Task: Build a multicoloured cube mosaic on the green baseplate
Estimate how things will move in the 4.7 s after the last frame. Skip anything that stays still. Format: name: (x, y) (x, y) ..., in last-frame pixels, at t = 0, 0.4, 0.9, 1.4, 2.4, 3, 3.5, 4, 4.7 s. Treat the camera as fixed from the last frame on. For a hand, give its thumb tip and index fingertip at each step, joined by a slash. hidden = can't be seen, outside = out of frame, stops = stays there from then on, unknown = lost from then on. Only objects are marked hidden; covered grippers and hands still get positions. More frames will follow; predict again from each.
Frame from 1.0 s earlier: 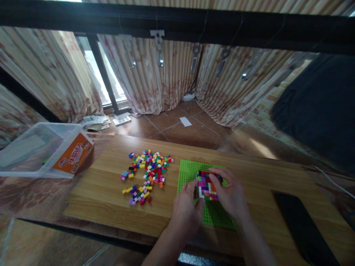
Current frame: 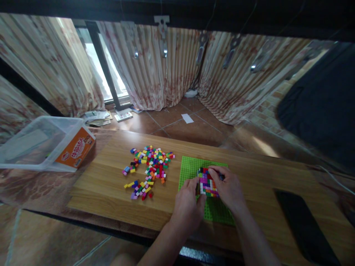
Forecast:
small orange brick: hidden hidden hidden hidden hidden (196, 187) (208, 190) (220, 178) hidden
left hand: (203, 196)/(201, 180) (203, 196)/(202, 180) (204, 197)/(202, 181) (167, 179)/(170, 172) (151, 176)/(155, 173) (198, 179)/(195, 182) (211, 182)/(202, 185) (220, 184)/(215, 179) (231, 194)/(223, 178)
right hand: (211, 169)/(207, 169) (213, 167)/(207, 169) (205, 168)/(206, 171) (211, 168)/(209, 172) (212, 168)/(209, 170) (193, 191)/(188, 185) (205, 192)/(204, 190) (220, 181)/(220, 178) (226, 176)/(223, 171)

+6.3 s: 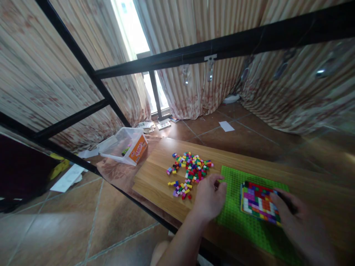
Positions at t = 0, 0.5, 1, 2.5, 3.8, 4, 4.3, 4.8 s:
small red-orange brick: hidden hidden hidden (293, 196) (269, 193) (267, 191) hidden hidden
small yellow brick: hidden hidden (198, 169) (243, 190) (245, 196) (247, 197) (248, 197) (256, 198)
small yellow brick: hidden hidden hidden hidden hidden hidden (245, 198) (253, 199)
left hand: (224, 184)/(228, 180) (180, 168)/(184, 163) (200, 171)/(199, 173) (247, 192)/(241, 193) (248, 197)/(245, 199) (250, 199)/(247, 201) (252, 200)/(248, 198) (262, 203)/(255, 199)
right hand: (271, 195)/(271, 193) (273, 192)/(270, 193) (281, 192)/(277, 189) (295, 199)/(285, 197) (267, 192)/(269, 191) (266, 192)/(268, 191) (272, 193)/(271, 193) (258, 202)/(254, 201)

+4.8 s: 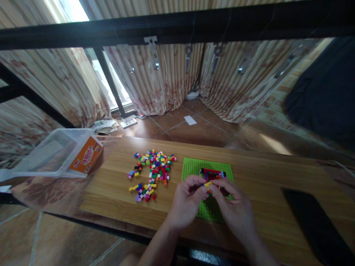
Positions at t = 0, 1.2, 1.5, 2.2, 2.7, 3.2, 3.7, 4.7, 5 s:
small yellow brick: (209, 184) (218, 178) (217, 178) (221, 178) hidden hidden hidden hidden hidden
small yellow brick: (206, 186) (204, 184) (204, 185) (229, 210) (231, 213) (231, 212) (232, 213) (226, 207) (217, 192)
left hand: (213, 188)/(208, 185) (207, 187)/(204, 187) (207, 188)/(206, 186) (229, 210)/(217, 178) (229, 212)/(216, 179) (232, 213)/(218, 180) (232, 213)/(217, 180) (225, 207)/(220, 182) (218, 191)/(211, 180)
right hand: (211, 187)/(209, 187) (222, 180)/(219, 181) (221, 179)/(218, 180) (225, 177)/(222, 176) (222, 177)/(222, 173) (220, 177)/(221, 174) (218, 176)/(222, 172) (217, 175)/(220, 169) (232, 172)/(230, 170)

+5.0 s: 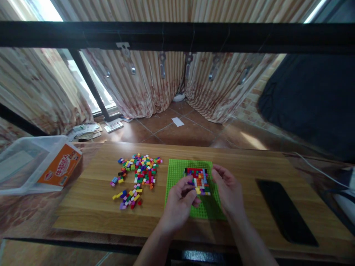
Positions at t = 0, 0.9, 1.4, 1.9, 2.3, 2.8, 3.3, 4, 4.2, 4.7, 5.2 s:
small yellow brick: (198, 191) (204, 184) (202, 180) (202, 180) (201, 177) stops
small blue brick: hidden (199, 190) (192, 188) hidden hidden hidden hidden (194, 187) (196, 185) (206, 180) hidden
left hand: (199, 190)/(195, 179) (203, 190)/(200, 190) (197, 188)/(196, 183) (206, 206)/(203, 181) (208, 208)/(201, 180) (206, 209)/(201, 180) (200, 192)/(199, 181) (197, 186)/(193, 177) (198, 187)/(194, 177) (204, 197)/(199, 180) (207, 205)/(201, 180)
right hand: (212, 171)/(211, 168) (205, 185)/(202, 187) (205, 182)/(202, 183) (206, 178)/(204, 177) (203, 175)/(206, 173) (203, 174)/(205, 172) (211, 172)/(210, 170) (194, 191)/(191, 185) (197, 188)/(192, 183) (209, 181)/(205, 179) (204, 182)/(200, 183)

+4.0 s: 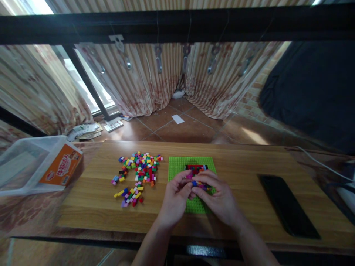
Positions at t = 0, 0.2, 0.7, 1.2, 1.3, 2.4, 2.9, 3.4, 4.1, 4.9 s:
small blue brick: (194, 183) (196, 181) (207, 176) hidden hidden hidden hidden hidden hidden hidden
left hand: (197, 183)/(194, 174) (198, 183)/(195, 174) (205, 193)/(200, 176) (208, 201)/(202, 177) (208, 201)/(202, 177) (208, 203)/(203, 177) (210, 207)/(202, 177) (167, 176)/(172, 171) (136, 178)/(141, 174) (139, 180)/(137, 174)
right hand: (194, 187)/(191, 182) (198, 184)/(193, 179) (209, 177)/(205, 175) (204, 178)/(201, 179) (206, 178)/(202, 178) (202, 173)/(205, 169) (205, 174)/(206, 169) (210, 171)/(212, 169) (211, 172)/(212, 169) (208, 172)/(209, 170)

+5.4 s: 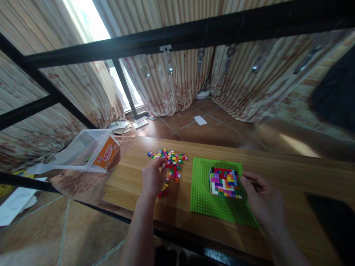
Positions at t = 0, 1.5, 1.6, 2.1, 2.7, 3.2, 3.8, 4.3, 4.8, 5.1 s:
small red brick: hidden hidden hidden (218, 182) (180, 188) hidden hidden (181, 186) stops
small green brick: hidden (219, 193) (218, 194) (208, 185) (185, 170) (191, 176) (193, 182) (186, 180) (181, 179) (178, 178)
white and pink brick cluster: hidden (216, 183) (215, 183) (204, 177) (179, 167) (185, 171) (187, 175) (181, 174) (183, 177) (173, 172)
left hand: (166, 167)/(168, 164) (224, 189)/(223, 186) (223, 189)/(222, 185) (210, 181)/(210, 177) (185, 172)/(183, 165) (190, 175)/(190, 170) (193, 181)/(193, 178) (181, 175)/(186, 172) (185, 178)/(186, 182) (177, 172)/(179, 173)
right hand: (242, 176)/(242, 175) (221, 189)/(220, 186) (220, 189)/(218, 187) (222, 185)/(220, 182) (182, 190)/(178, 191) (194, 177)/(192, 175) (194, 178)/(193, 183) (186, 181)/(181, 180) (185, 174)/(185, 181) (182, 179)/(181, 181)

